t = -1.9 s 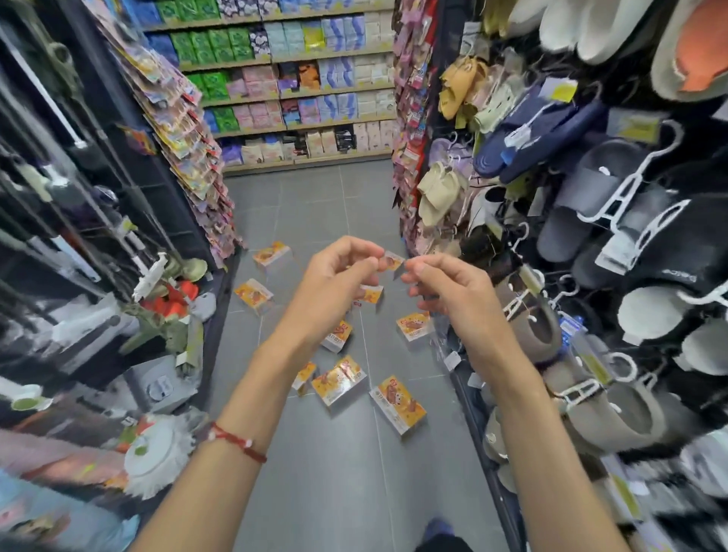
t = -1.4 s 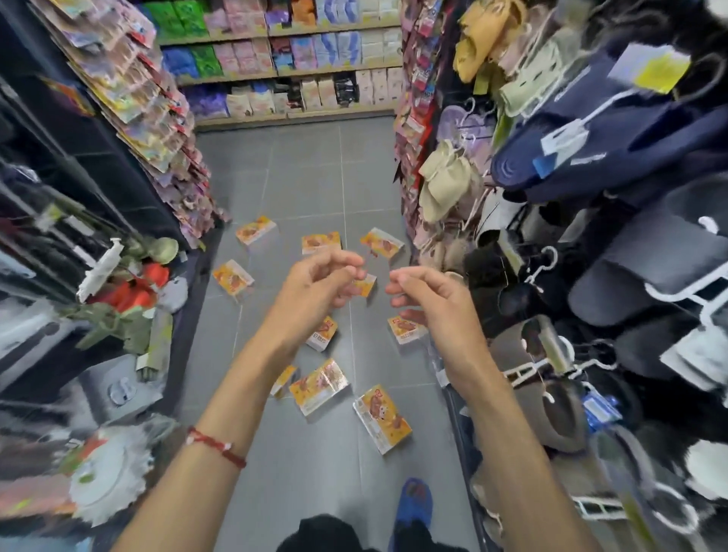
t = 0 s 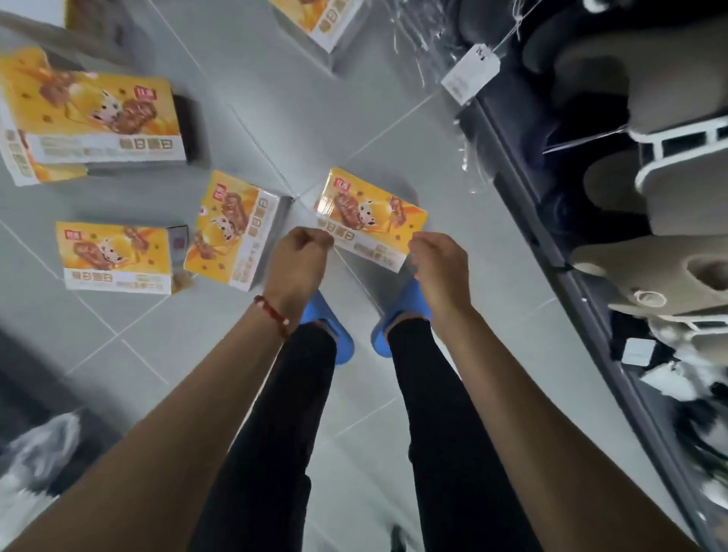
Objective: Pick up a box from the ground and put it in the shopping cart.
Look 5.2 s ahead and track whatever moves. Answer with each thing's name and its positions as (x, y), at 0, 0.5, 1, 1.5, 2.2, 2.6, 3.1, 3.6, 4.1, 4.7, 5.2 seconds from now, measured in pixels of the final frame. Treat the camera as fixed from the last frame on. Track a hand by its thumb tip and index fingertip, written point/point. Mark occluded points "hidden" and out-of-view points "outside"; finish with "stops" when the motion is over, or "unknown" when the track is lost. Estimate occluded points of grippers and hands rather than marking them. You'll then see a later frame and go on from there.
yellow and white snack box: (371, 219) (369, 219) (361, 232) (294, 248) hidden hidden hidden hidden outside outside outside
left hand: (327, 239)/(332, 240) (348, 166)/(336, 179) (330, 181)/(317, 193) (192, 201)/(182, 201) unknown
right hand: (414, 246)/(407, 239) (417, 191)/(416, 213) (405, 207)/(425, 209) (337, 214)/(393, 173) unknown

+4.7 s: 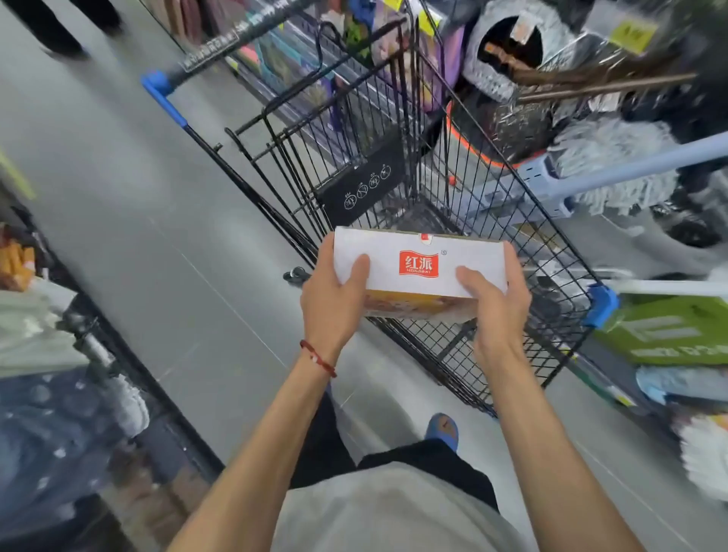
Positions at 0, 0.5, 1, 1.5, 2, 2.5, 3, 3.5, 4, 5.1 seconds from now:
yellow and white snack box: (419, 273) (409, 226) (402, 248) (379, 283) (372, 287) (378, 274) (390, 293) (390, 293) hidden hidden
left hand: (359, 254)/(343, 231) (362, 185)/(364, 165) (382, 212)/(373, 202) (374, 261)/(360, 243) (357, 262)/(360, 248) (362, 244)/(365, 243) (419, 274)/(425, 276) (501, 466)/(510, 469) outside outside
right hand: (458, 272)/(494, 242) (440, 245)/(477, 233) (420, 263)/(458, 263) (389, 296)/(427, 296) (387, 293)/(413, 292) (400, 282)/(412, 286) (439, 341)/(451, 332) outside outside outside

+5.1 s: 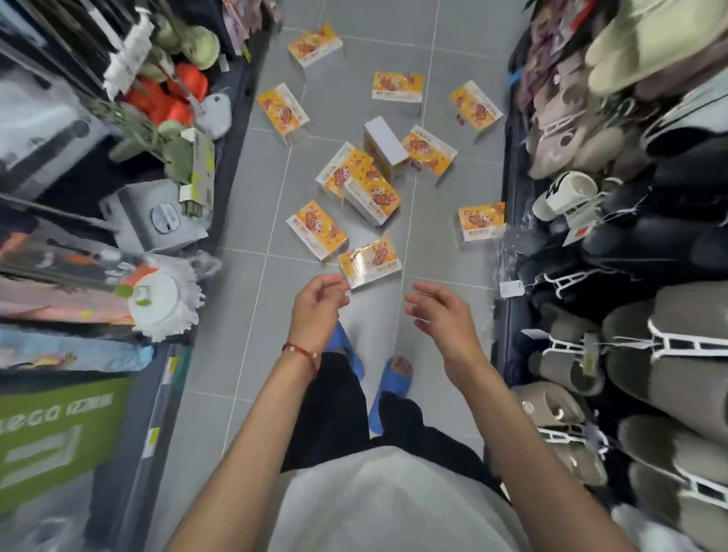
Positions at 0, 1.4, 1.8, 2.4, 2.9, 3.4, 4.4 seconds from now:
yellow and white snack box: (370, 263) (370, 263) (370, 264) (375, 263) (348, 224) (296, 190) (245, 407)
left hand: (340, 289)/(347, 279) (354, 251)/(355, 262) (341, 253)/(341, 263) (346, 253)/(344, 263) (309, 218)/(300, 219) (241, 189)/(229, 192) (225, 498)/(196, 515)
right hand: (413, 299)/(411, 287) (390, 246)/(390, 246) (382, 232)/(385, 243) (382, 234)/(392, 238) (361, 197)/(370, 191) (317, 159)/(322, 143) (217, 355)/(188, 338)

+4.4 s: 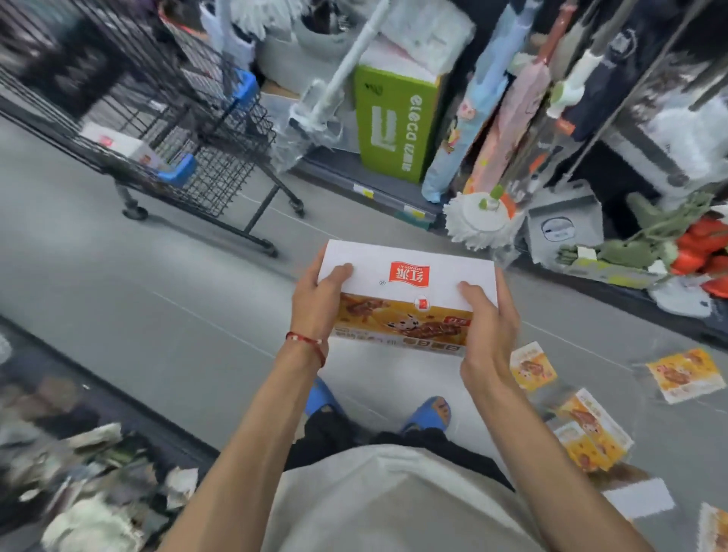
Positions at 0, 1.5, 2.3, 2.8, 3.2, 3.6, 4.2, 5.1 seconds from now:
yellow and white snack box: (407, 296) (9, 113) (13, 51) (71, 50) (113, 78) (141, 119) (144, 142) (143, 144)
left hand: (349, 269)/(345, 247) outside outside outside (67, 42)/(74, 37) (102, 87)/(107, 83) (98, 112)/(112, 106) (95, 118)/(110, 117)
right hand: (461, 285)/(480, 262) (16, 80)/(41, 65) (2, 28)/(25, 23) (57, 26)/(82, 23) (89, 54)/(122, 55) (122, 100)/(164, 102) (133, 125)/(168, 126) (117, 126)/(152, 124)

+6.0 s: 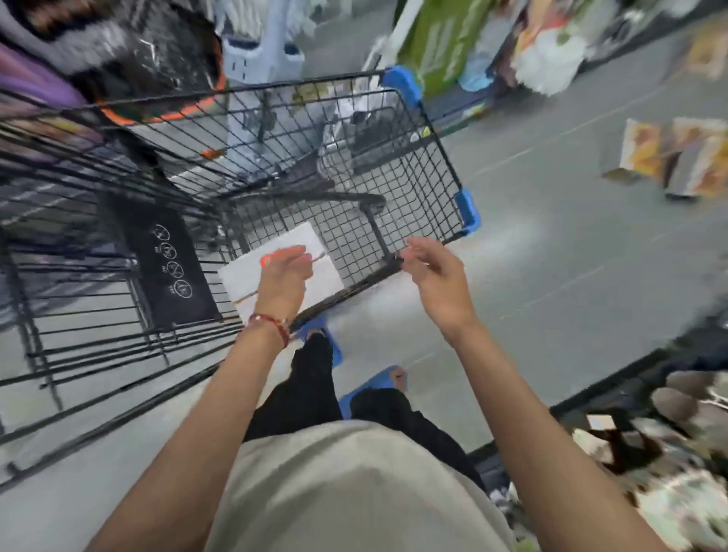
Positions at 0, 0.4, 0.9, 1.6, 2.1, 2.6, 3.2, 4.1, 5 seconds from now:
yellow and white snack box: (640, 149) (640, 149) (640, 149) (640, 149) (640, 149) (640, 149) (640, 149) (636, 150) outside
left hand: (306, 264)/(308, 251) (498, 256)/(506, 246) (678, 194)/(694, 188) outside outside outside outside (664, 130)/(647, 128) outside
right hand: (405, 259)/(404, 245) (574, 312)/(583, 293) outside outside outside outside outside (661, 165)/(643, 169) outside

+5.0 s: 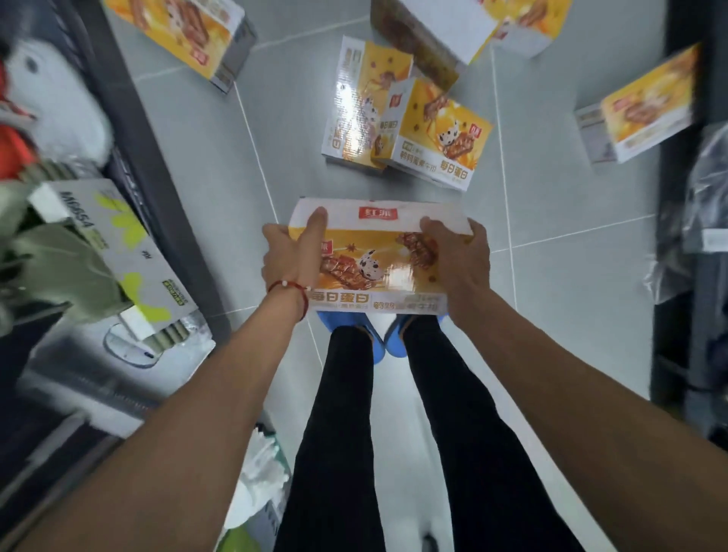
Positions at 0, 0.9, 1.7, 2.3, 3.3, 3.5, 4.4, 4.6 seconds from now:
yellow and white snack box: (378, 256) hidden hidden outside outside outside outside outside

